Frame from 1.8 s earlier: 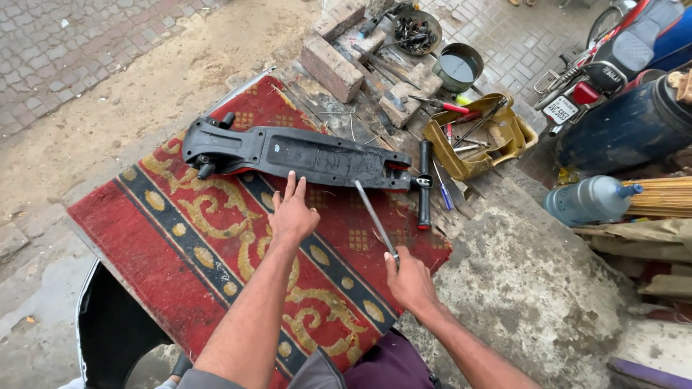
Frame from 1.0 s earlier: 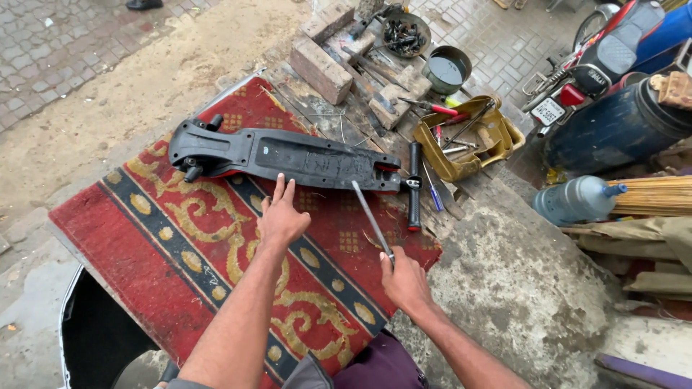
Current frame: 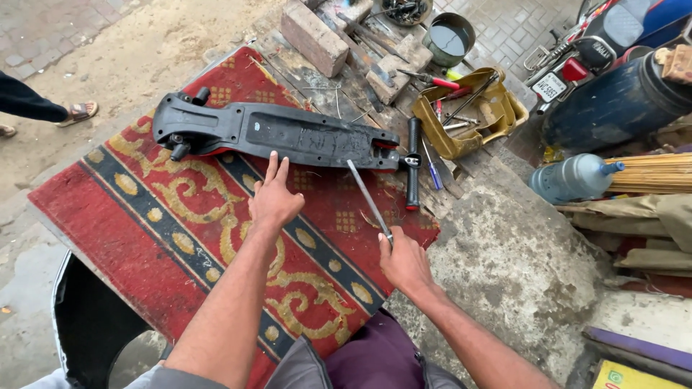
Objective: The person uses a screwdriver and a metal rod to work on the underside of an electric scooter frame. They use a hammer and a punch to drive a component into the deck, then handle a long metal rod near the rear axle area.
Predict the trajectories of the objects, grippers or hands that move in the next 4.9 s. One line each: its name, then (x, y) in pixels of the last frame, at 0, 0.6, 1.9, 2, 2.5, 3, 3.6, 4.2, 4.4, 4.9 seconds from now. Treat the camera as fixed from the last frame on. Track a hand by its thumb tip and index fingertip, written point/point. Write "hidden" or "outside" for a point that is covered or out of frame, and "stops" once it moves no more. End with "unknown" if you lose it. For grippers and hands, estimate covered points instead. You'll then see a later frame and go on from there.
long metal rod tool with dark handle: (379, 219) (382, 218) (373, 224) (373, 226) (373, 220) (382, 222) (388, 220) (388, 220) (389, 218) (394, 216)
right hand: (380, 239)/(384, 237) (382, 239)/(387, 235) (371, 241)/(373, 237) (372, 242)/(373, 240) (379, 239)/(377, 237) (381, 240)/(384, 238) (389, 240)/(393, 238) (385, 239)/(388, 237) (388, 238)/(391, 237) (398, 238)/(402, 233)

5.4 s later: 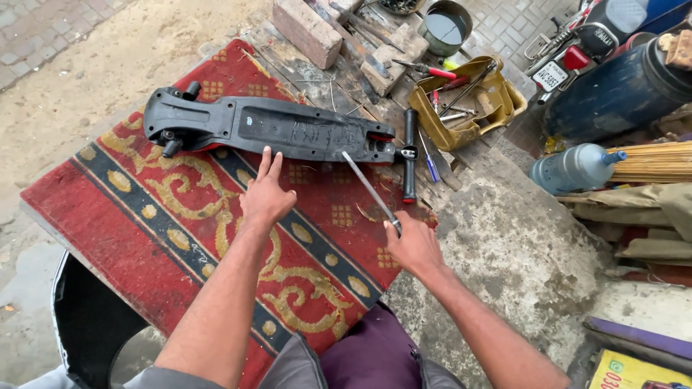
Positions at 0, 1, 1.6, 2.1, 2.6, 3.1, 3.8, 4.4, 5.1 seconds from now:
long metal rod tool with dark handle: (385, 209) (411, 175) (402, 164) (398, 166) (398, 164) (396, 164) (402, 167) (403, 164) (385, 217)
right hand: (384, 228)/(387, 223) (429, 189)/(426, 177) (427, 177)/(421, 170) (420, 177)/(411, 173) (423, 172)/(412, 170) (420, 174)/(411, 174) (419, 176)/(417, 174) (422, 172)/(416, 171) (390, 235)/(390, 229)

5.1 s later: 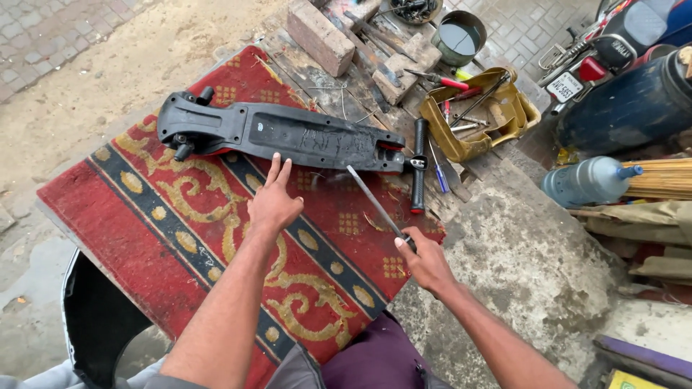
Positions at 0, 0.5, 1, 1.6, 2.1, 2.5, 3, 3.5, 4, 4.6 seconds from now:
long metal rod tool with dark handle: (394, 226) (394, 224) (390, 224) (395, 222) (402, 216) (402, 220) (391, 224) (386, 226) (394, 225) (409, 216)
right hand: (398, 245)/(398, 238) (401, 239)/(400, 236) (395, 242)/(393, 240) (397, 241)/(398, 238) (406, 233)/(407, 237) (402, 243)/(404, 244) (393, 237)/(395, 235) (389, 242)/(389, 240) (392, 240)/(392, 240) (414, 231)/(415, 227)

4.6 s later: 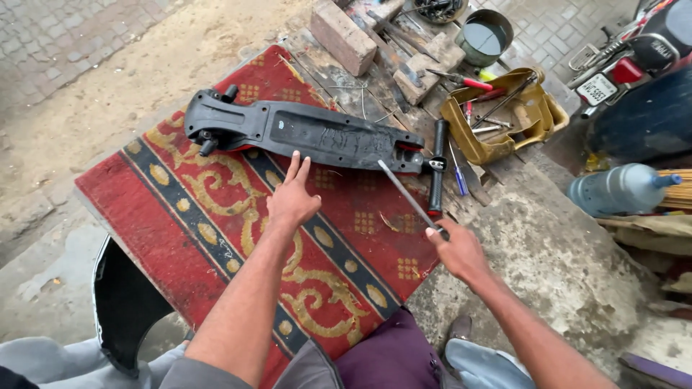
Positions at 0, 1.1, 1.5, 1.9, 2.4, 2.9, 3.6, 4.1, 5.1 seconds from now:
long metal rod tool with dark handle: (425, 217) (435, 200) (436, 196) (435, 198) (440, 195) (442, 192) (434, 185) stops
left hand: (318, 201)/(309, 161) (340, 194)/(312, 161) (337, 197)/(311, 159) stops
right hand: (429, 233)/(430, 228) (444, 215)/(446, 211) (450, 210)/(449, 204) (453, 213)/(449, 206) (456, 208)/(453, 202) (458, 204)/(456, 199) (453, 200)/(450, 197) stops

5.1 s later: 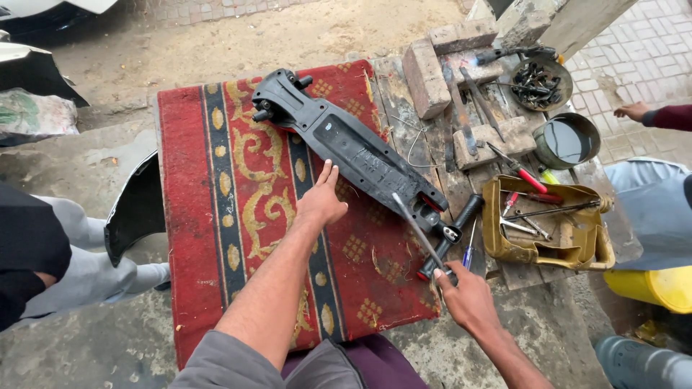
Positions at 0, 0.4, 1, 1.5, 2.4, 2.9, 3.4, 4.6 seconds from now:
long metal rod tool with dark handle: (432, 252) (431, 251) (426, 259) (417, 260) (400, 267) (389, 268) (403, 268) (412, 266)
right hand: (437, 273)/(440, 268) (438, 273)/(440, 268) (430, 278)/(433, 276) (414, 280)/(421, 279) (388, 285)/(394, 285) (376, 286)/(385, 286) (391, 288)/(400, 289) (409, 293)/(413, 296)

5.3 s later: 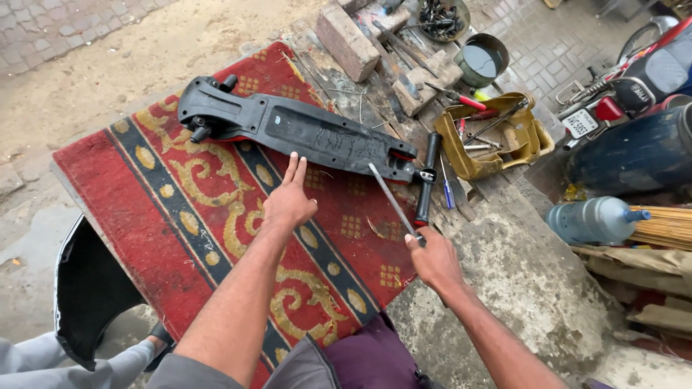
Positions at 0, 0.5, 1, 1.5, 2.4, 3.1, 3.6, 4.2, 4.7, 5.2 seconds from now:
long metal rod tool with dark handle: (404, 219) (405, 221) (405, 218) (403, 222) (425, 221) (416, 224) (421, 223) (414, 224) (411, 229) (397, 230)
right hand: (406, 240)/(409, 238) (403, 242)/(406, 239) (403, 238)/(408, 235) (403, 241)/(406, 238) (421, 242)/(425, 238) (418, 241)/(423, 239) (424, 239)/(427, 238) (419, 243)/(420, 243) (413, 248)/(412, 248) (401, 245)/(403, 243)

